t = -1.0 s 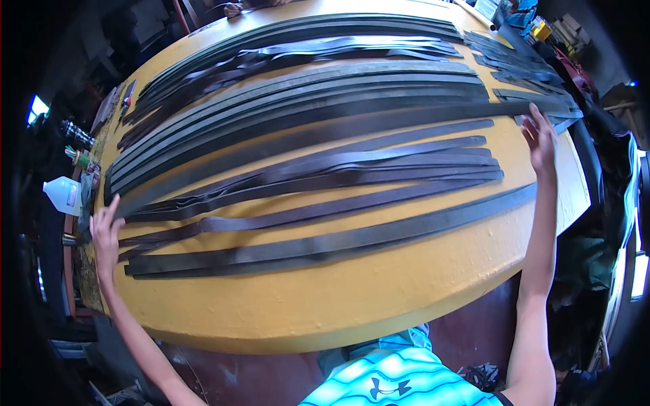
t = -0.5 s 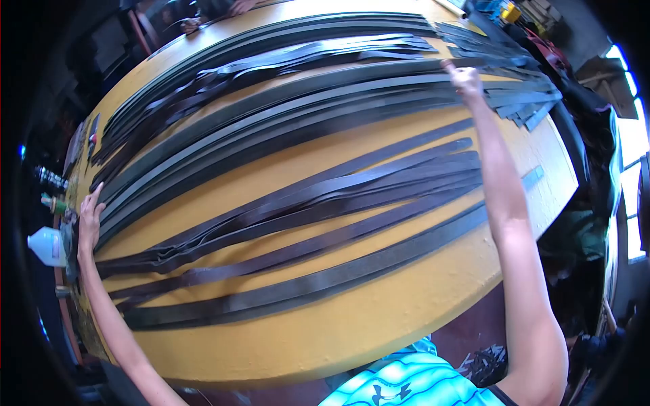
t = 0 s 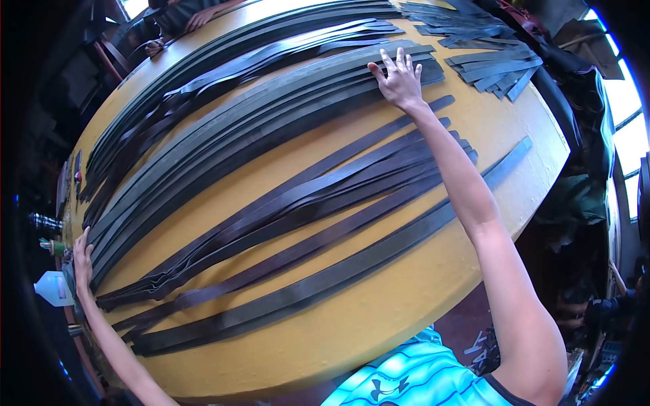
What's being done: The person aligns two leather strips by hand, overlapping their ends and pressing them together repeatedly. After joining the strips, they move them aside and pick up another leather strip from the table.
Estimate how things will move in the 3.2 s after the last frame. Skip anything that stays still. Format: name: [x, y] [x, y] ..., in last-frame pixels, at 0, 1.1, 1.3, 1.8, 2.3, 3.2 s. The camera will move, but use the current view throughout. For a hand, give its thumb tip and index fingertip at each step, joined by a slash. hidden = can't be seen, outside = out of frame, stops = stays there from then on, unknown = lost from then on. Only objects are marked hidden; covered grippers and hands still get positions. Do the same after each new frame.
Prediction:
long dark gray-green leather strip: [223, 118] [208, 128] [204, 126] [219, 105] stops
left hand: [88, 245]/[86, 226] [89, 253]/[89, 225] [96, 240]/[95, 221] [120, 226]/[110, 211] [198, 336]/[188, 323] [179, 343]/[164, 331]

